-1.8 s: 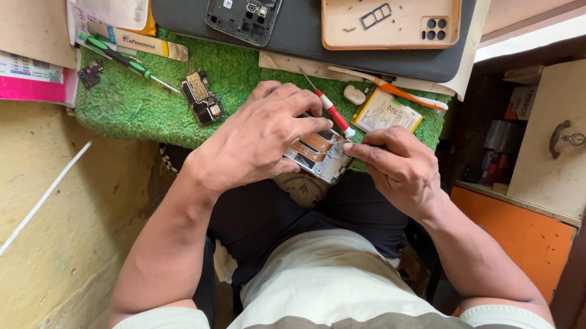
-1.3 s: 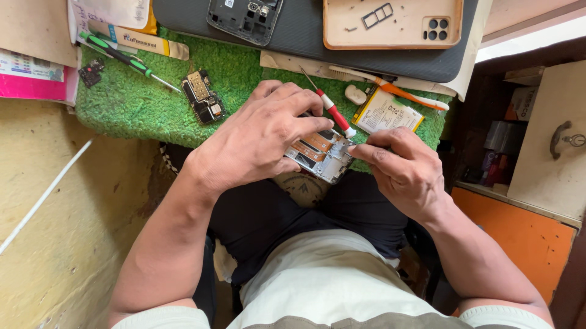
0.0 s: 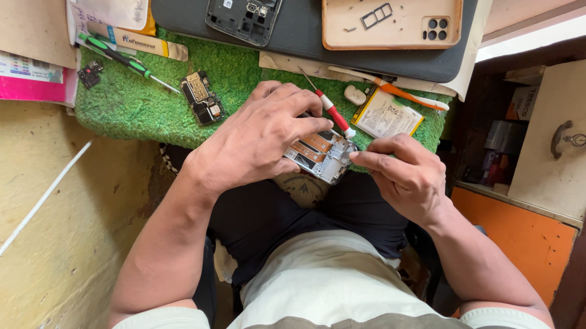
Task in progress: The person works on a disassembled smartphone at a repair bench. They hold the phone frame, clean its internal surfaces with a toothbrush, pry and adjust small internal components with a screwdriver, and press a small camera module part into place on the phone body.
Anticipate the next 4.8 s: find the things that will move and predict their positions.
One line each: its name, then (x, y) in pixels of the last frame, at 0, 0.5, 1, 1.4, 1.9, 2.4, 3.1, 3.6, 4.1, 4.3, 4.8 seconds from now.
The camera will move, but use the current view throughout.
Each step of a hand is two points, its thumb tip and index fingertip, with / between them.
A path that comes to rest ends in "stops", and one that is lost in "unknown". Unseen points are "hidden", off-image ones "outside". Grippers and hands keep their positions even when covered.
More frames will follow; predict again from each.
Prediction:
small thin metal blade: (346, 155) (341, 153) (337, 152) (334, 157) (334, 158) (333, 156) (332, 159) (332, 160) (331, 162) (327, 167) (327, 171)
right hand: (366, 162)/(354, 154) (364, 161)/(347, 153) (358, 161)/(344, 152) (358, 165)/(342, 157) (357, 166)/(341, 158) (356, 168)/(339, 158) (352, 169)/(338, 158) (350, 170)/(339, 160) (348, 172)/(337, 164) (342, 181)/(331, 169) (347, 190)/(331, 172)

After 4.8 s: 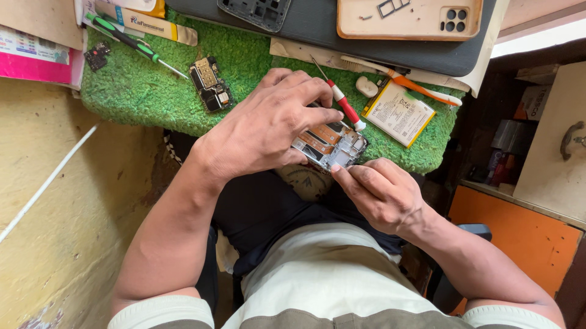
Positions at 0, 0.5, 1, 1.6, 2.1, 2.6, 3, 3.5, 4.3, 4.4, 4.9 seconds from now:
disassembled smartphone frame: (319, 138) (318, 137) (318, 138) (317, 137) (319, 138) (318, 138) (303, 131) (282, 86) (243, 91) (249, 93) (297, 122)
small thin metal blade: (332, 164) (331, 162) (336, 157) (332, 162) (333, 164) (346, 158) (418, 113) (393, 114) (382, 110) stops
left hand: (304, 160)/(339, 116) (308, 157)/(338, 115) (307, 157)/(338, 116) (309, 157)/(340, 114) (306, 158)/(339, 116) (304, 159)/(337, 115) (297, 158)/(328, 102) (260, 83)/(270, 63) (231, 99)/(230, 80) (238, 95)/(237, 79) (301, 139)/(305, 119)
right hand: (352, 184)/(336, 166) (348, 183)/(333, 164) (352, 181)/(337, 160) (350, 185)/(336, 165) (351, 183)/(336, 165) (358, 169)/(350, 162) (424, 123)/(432, 117) (401, 123)/(401, 115) (395, 119)/(391, 110) (396, 119)/(391, 111) (392, 124)/(397, 112)

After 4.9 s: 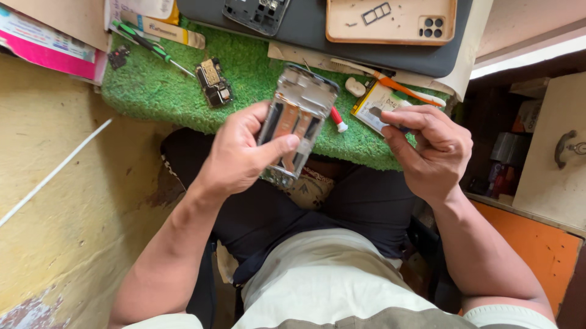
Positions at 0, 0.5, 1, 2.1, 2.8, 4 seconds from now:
disassembled smartphone frame: (295, 123) (302, 142) stops
small thin metal blade: (378, 113) (334, 125) (339, 131) stops
left hand: (298, 138)/(302, 121) (302, 149)/(300, 114) (303, 148)/(305, 85) (302, 149)/(309, 94) stops
right hand: (385, 128)/(389, 117) (346, 139)/(340, 127) (348, 144)/(340, 133) (346, 141)/(337, 131) (344, 143)/(338, 133) (342, 144)/(332, 133)

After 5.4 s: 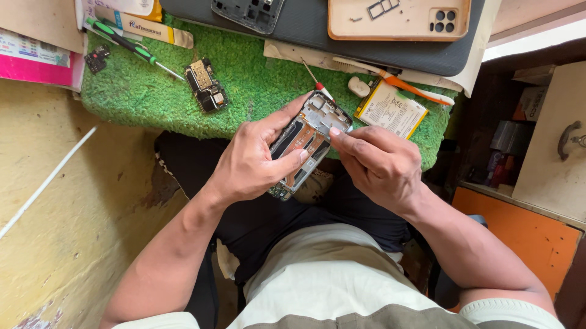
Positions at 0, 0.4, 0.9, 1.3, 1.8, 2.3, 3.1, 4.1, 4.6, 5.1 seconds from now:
disassembled smartphone frame: (305, 144) (305, 142) (306, 144) (307, 144) (307, 143) (308, 144) (290, 136) (386, 122) (422, 123) (402, 145)
orange and white toothbrush: (395, 81) (395, 81) (395, 81) (395, 81) (395, 81) (395, 81) (395, 81) (498, 107) (493, 157) (496, 174)
left hand: (300, 153)/(309, 96) (303, 150)/(309, 90) (304, 152)/(311, 92) (305, 152)/(309, 90) (305, 151)/(305, 88) (309, 152)/(309, 90) (289, 147)/(285, 85) (379, 131)/(399, 58) (415, 132)/(448, 80) (408, 159)/(445, 140)
right hand: (341, 144)/(333, 134) (341, 140)/(335, 131) (337, 138)/(335, 130) (337, 139)/(333, 130) (335, 144)/(331, 132) (335, 141)/(334, 131) (361, 111)/(358, 99) (497, 125)/(505, 118) (499, 166)/(506, 150) (514, 178)/(503, 165)

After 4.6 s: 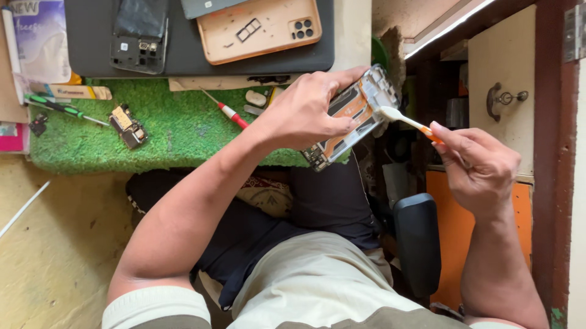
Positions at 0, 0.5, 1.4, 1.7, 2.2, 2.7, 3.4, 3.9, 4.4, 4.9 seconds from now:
disassembled smartphone frame: (351, 117) (339, 141) stops
orange and white toothbrush: (428, 133) (439, 148) (424, 128) (426, 121) (424, 134) (426, 123) (421, 146) (419, 153) (450, 128) (433, 119)
left hand: (344, 126)/(363, 75) (342, 151)/(380, 128) (344, 152)/(381, 124) (343, 151)/(378, 119) (338, 155)/(380, 127) (340, 157)/(379, 126) (342, 156)/(388, 128) (339, 154)/(384, 123) (343, 156)/(387, 125) (343, 156)/(382, 118)
right hand: (441, 140)/(438, 123) (463, 148)/(443, 137) (445, 133)/(431, 124) (445, 128)/(432, 119) (445, 140)/(426, 130) (442, 131)/(427, 122) (441, 145)/(426, 134) (444, 147)/(424, 139) (476, 137)/(452, 125) (454, 126)/(440, 116)

